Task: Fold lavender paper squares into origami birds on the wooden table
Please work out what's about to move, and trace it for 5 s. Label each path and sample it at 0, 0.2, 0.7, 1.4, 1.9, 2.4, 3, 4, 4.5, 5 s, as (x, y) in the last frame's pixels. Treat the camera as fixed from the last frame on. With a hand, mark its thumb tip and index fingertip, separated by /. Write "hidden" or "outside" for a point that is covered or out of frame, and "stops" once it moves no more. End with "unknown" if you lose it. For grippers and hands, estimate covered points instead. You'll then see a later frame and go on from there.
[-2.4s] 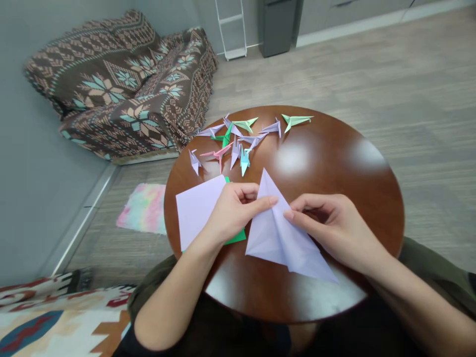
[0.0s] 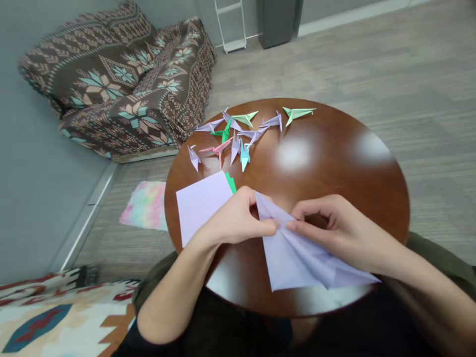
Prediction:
creased lavender origami paper: (301, 254) (306, 260) (310, 264) (303, 251) (295, 243) (295, 247) (295, 247) (297, 207) (278, 197) (271, 199)
left hand: (277, 229)/(273, 230) (272, 224)/(269, 225) (262, 212)/(262, 211) (291, 224)/(287, 224) (282, 226)/(281, 221) (277, 223)/(275, 223) (269, 216)/(267, 213) (277, 196)/(274, 196) (291, 215)/(279, 186) (257, 194)/(251, 195)
right hand: (284, 229)/(295, 243) (286, 231)/(298, 247) (290, 233)/(300, 250) (286, 227)/(298, 238) (285, 218)/(295, 235) (285, 222)/(297, 239) (285, 223)/(299, 238) (294, 190)/(301, 204) (289, 193)/(294, 174) (293, 188)/(298, 196)

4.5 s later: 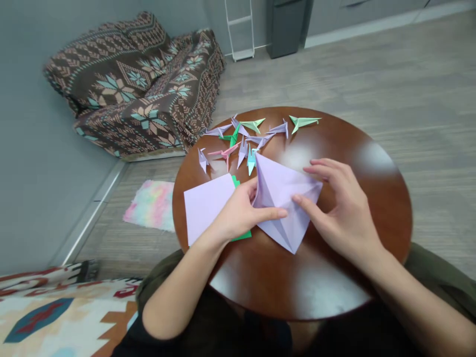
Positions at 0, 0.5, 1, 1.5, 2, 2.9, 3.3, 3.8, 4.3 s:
creased lavender origami paper: (284, 200) (277, 202) (270, 196) (262, 191) (261, 198) (279, 249) (284, 230) (275, 231) (272, 234)
left hand: (296, 218)/(285, 190) (264, 197)/(257, 198) (258, 201)/(255, 191) (248, 187)/(247, 190) (242, 180)/(248, 190) (268, 217)/(273, 227) (270, 236)/(264, 217) (258, 227)/(253, 216) (260, 232)/(251, 214)
right hand: (295, 197)/(300, 179) (299, 193)/(303, 201) (299, 184)/(301, 186) (289, 189)/(287, 185) (294, 187)/(289, 192) (301, 224)/(291, 223) (312, 206)/(304, 202) (301, 268)/(300, 201) (304, 252)/(293, 225)

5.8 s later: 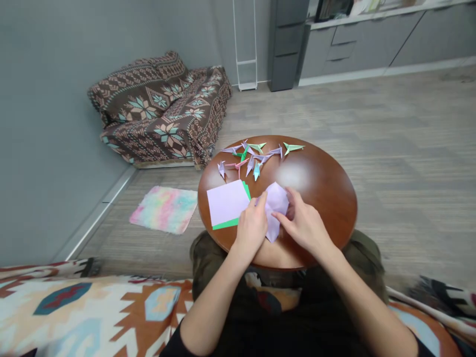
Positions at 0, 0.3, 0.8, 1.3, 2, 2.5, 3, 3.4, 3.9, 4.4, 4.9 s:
creased lavender origami paper: (274, 208) (273, 211) (271, 215) (270, 219) (274, 220) (270, 218) (273, 220) (274, 219) (275, 222) (270, 226) (268, 233)
left hand: (262, 214)/(265, 192) (262, 213)/(256, 190) (257, 209)/(259, 207) (262, 212)/(260, 210) (262, 232)/(264, 209) (261, 225)/(263, 207) (255, 229)/(265, 225) (266, 220)/(260, 196) (273, 219)/(276, 215) (271, 216)/(273, 221) (272, 221)/(267, 233)
right hand: (276, 213)/(283, 190) (278, 225)/(281, 198) (282, 220)/(286, 202) (282, 224)/(279, 212) (286, 219)/(284, 217) (285, 223)/(277, 223) (287, 221)/(281, 222) (285, 221)/(278, 224) (278, 216)/(275, 211) (271, 218)/(275, 219) (270, 215)/(271, 220)

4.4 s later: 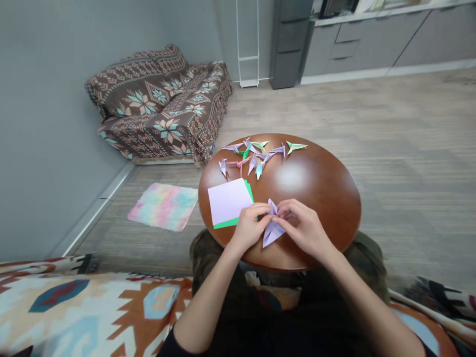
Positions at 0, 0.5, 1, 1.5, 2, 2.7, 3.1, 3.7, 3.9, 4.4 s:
creased lavender origami paper: (273, 226) (271, 234) (269, 238) (272, 238) (271, 248) (290, 255) (287, 242) (287, 242) (284, 246) (278, 241)
left hand: (274, 216)/(277, 221) (276, 221)/(269, 233) (278, 222)/(275, 227) (276, 220)/(273, 231) (282, 232)/(278, 237) (288, 236)/(284, 237) (280, 222)/(278, 224) (285, 227)/(280, 224) (287, 228)/(284, 226) (272, 220)/(272, 213)
right hand: (275, 219)/(279, 219) (275, 215)/(275, 220) (275, 218)/(275, 223) (277, 223)/(278, 228) (278, 226)/(279, 229) (279, 223)/(281, 227) (279, 227)/(281, 233) (280, 229)/(278, 232) (278, 232)/(278, 237) (275, 228)/(277, 232)

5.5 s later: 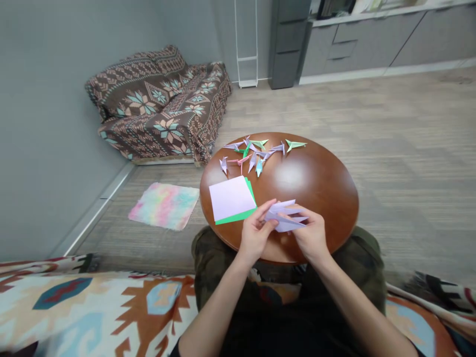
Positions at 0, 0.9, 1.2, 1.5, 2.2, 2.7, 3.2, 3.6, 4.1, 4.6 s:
creased lavender origami paper: (283, 215) (276, 218) (274, 222) (274, 221) (275, 226) (274, 227) (275, 232) (274, 231) (272, 229) (276, 231)
left hand: (280, 219)/(276, 201) (281, 227)/(277, 219) (279, 226)/(278, 223) (276, 223)/(279, 223) (285, 230)/(279, 229) (281, 232)/(277, 233) (275, 225)/(276, 231) (269, 222)/(273, 230) (269, 217)/(269, 223) (277, 228)/(275, 234)
right hand: (280, 216)/(279, 213) (278, 213)/(285, 204) (280, 213)/(283, 207) (275, 219)/(281, 208) (279, 217)/(281, 218) (291, 210)/(291, 209) (279, 227)/(280, 231) (282, 227)/(284, 234) (283, 229)/(280, 228) (282, 229)/(283, 234)

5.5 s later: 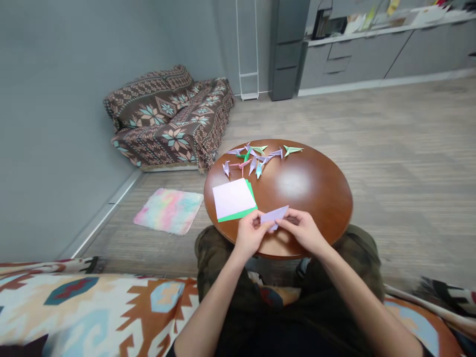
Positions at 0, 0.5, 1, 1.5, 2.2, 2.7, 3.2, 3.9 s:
creased lavender origami paper: (274, 216) (277, 214) (284, 215) (283, 215) (282, 221) (270, 217) (275, 221) (276, 213)
left hand: (276, 220)/(269, 222) (282, 219)/(275, 221) (286, 224)/(280, 226) (287, 224)/(281, 227) (284, 220)/(279, 229) (262, 206)/(260, 217) (270, 211)/(265, 220) (277, 216)/(270, 212)
right hand: (277, 221)/(278, 223) (274, 212)/(271, 206) unknown

